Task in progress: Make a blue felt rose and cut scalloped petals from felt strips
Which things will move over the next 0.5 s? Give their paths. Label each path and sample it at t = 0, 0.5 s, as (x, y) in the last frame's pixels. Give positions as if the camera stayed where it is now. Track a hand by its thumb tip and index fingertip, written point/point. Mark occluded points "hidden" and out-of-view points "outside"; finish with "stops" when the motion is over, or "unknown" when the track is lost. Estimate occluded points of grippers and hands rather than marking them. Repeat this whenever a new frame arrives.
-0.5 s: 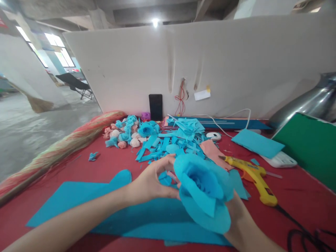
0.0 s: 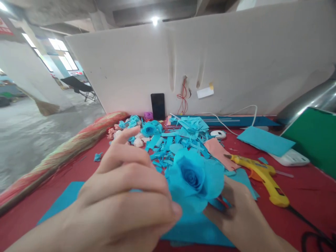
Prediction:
blue felt rose: (203, 186) (195, 183)
left hand: (164, 195)/(181, 218) (154, 190)/(185, 209)

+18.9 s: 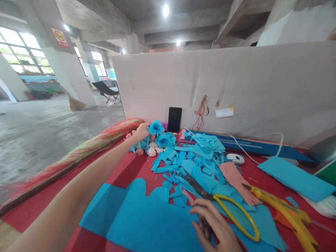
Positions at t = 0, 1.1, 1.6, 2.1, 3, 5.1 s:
blue felt rose: (155, 128) (153, 135) (152, 135) (152, 136) (152, 138) (151, 143)
red-handled scissors: (202, 216) (202, 216) (202, 216) (202, 216) (202, 216) (214, 235)
left hand: (157, 127)/(157, 126) (153, 138)/(153, 136) unknown
right hand: (195, 221)/(190, 217) (196, 223)/(190, 219) (196, 222)/(190, 219) (196, 223)/(190, 221) (198, 222)/(189, 220) (216, 240)/(213, 237)

